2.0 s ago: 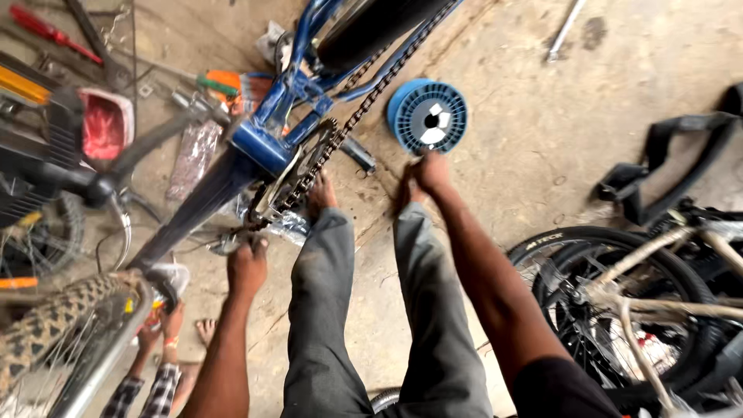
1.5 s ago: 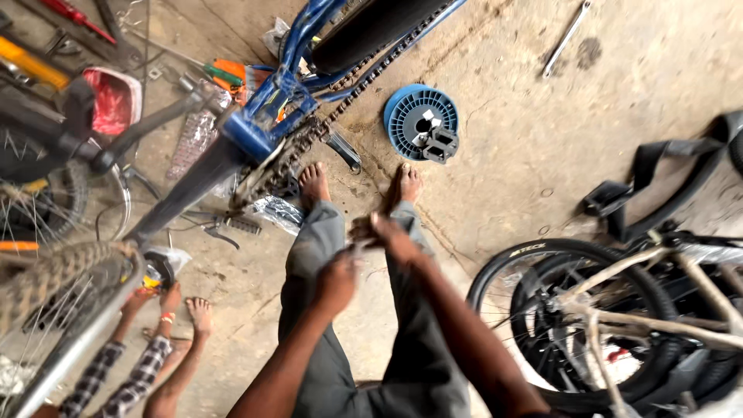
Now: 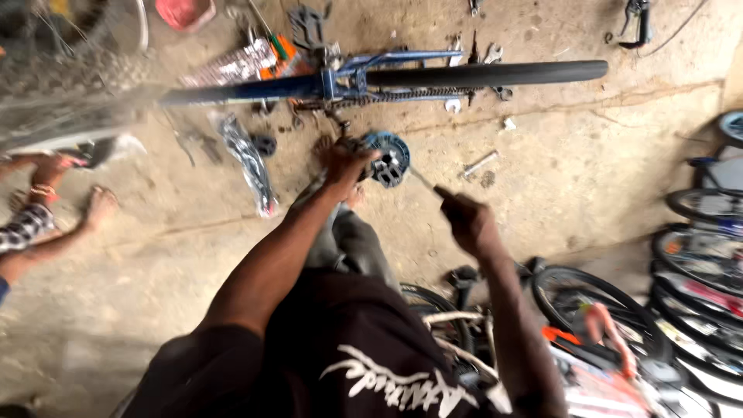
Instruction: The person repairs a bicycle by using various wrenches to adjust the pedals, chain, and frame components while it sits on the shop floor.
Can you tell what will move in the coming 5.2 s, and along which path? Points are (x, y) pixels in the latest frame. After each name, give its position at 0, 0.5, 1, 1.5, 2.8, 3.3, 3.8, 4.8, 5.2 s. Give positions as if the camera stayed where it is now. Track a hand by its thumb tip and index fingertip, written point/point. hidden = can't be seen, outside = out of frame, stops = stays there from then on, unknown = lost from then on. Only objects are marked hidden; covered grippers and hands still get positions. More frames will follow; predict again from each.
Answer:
long flat pedal wrench: (427, 186) (423, 152) (404, 139) (410, 133) (436, 130) (425, 126) (394, 106) (345, 127) (325, 139)
bicycle crank with pedal: (344, 134) (353, 130) (353, 132) (351, 133) (389, 132) (380, 122) (373, 119) (392, 121) (404, 125)
left hand: (373, 156)/(359, 161) (385, 151)/(376, 142) (386, 144)/(358, 126) (385, 146)/(358, 134) (417, 135)/(404, 131) (414, 134)/(397, 132) (411, 132)/(392, 125) (428, 128)/(416, 132) (431, 131)/(423, 136)
right hand: (445, 208)/(437, 188) (453, 163)/(438, 150) (447, 141)/(431, 134) (447, 137)/(432, 130) (464, 124)/(464, 126) (459, 144)/(452, 128) (426, 140)/(426, 137) (300, 162)/(299, 160) (327, 134)/(330, 131)

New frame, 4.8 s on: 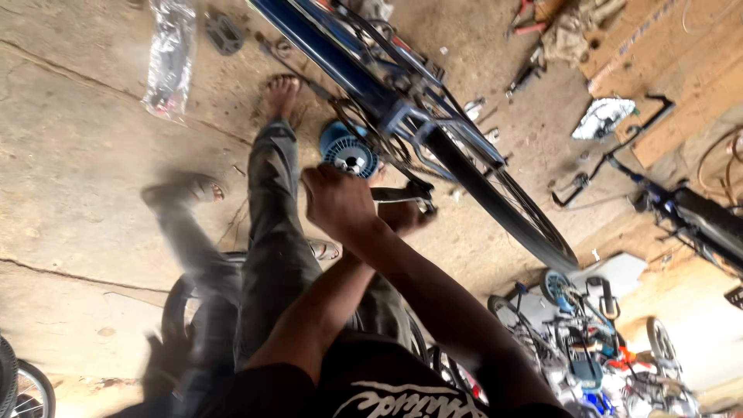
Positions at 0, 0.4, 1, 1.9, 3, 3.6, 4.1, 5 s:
long flat pedal wrench: (389, 194) (358, 188) (309, 178) (492, 294) (395, 185) (299, 146) (385, 173) (430, 205)
bicycle crank with pedal: (416, 188) (413, 186) (414, 193) (416, 215) (412, 177) (304, 96) (320, 166) (424, 221)
left hand: (437, 215)/(421, 203) (435, 215)/(420, 205) (439, 234)/(428, 208) (428, 237)/(410, 213) (418, 215)/(408, 192) (317, 114)/(292, 94) (347, 195)/(320, 180) (438, 236)/(418, 212)
right hand: (307, 186)/(307, 182) (328, 113)/(332, 112) (227, 239)/(228, 211) (557, 353)/(528, 333) (325, 193)/(320, 182) (271, 139)/(272, 125) (479, 199)/(459, 206) (481, 206)/(473, 206)

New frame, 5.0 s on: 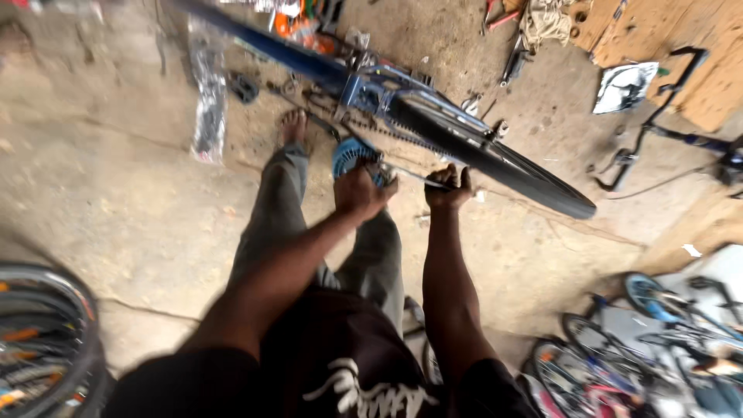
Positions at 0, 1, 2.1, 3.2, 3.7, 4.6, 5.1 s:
long flat pedal wrench: (418, 178) hidden (427, 188) (419, 182) (240, 132) (453, 235) (458, 300)
bicycle crank with pedal: (371, 160) (350, 139) (378, 145) (388, 141) (339, 105) stops
left hand: (400, 182)/(381, 166) (369, 160)/(358, 146) (421, 176)/(406, 157) (416, 171)/(410, 158) (174, 137)/(161, 127) (253, 190)/(255, 184) (235, 237)/(224, 246)
right hand: (470, 171)/(458, 170) (296, 141)/(295, 132) (453, 228)/(452, 214) (439, 225)/(428, 212) (282, 164)/(262, 160) (461, 236)/(455, 229) (459, 289)/(453, 282)

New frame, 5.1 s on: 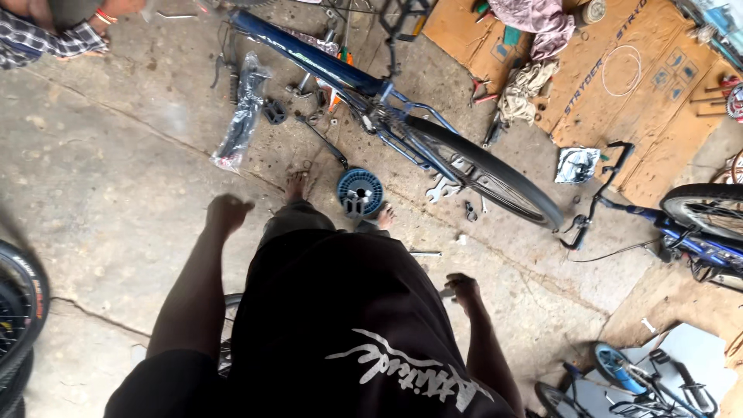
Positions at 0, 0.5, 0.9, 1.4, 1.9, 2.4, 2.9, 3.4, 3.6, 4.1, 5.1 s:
long flat pedal wrench: (447, 293) (416, 292) (390, 291) (382, 281) (382, 244) (382, 215) (389, 216) hidden hidden hidden hidden
blue plastic spool: (360, 190) (360, 190) (360, 190) (360, 190) (369, 196) (380, 196) (380, 196) (325, 225) (307, 227) (326, 211) hidden
loose black pedal: (354, 206) (354, 206) (354, 206) (354, 206) (354, 206) (357, 204) (403, 179) (435, 184) stops
left hand: (258, 202)/(244, 211) (227, 167)/(226, 169) (269, 211)/(240, 222) (231, 267)/(219, 267) (375, 194)/(381, 178) (341, 207)/(356, 205) (392, 178)/(392, 166) (339, 211)/(342, 203) (334, 209)/(338, 201) (351, 207)/(359, 196) (295, 175)/(297, 175)
right hand: (449, 281)/(443, 276) (371, 295)/(372, 288) (372, 304)/(377, 295) (380, 287)/(380, 276) (369, 224)/(365, 215) (378, 223)/(377, 213) (387, 223)/(388, 215) (378, 211)/(380, 201) (365, 202)/(364, 191) (369, 182)/(363, 171) (404, 229)/(410, 226)

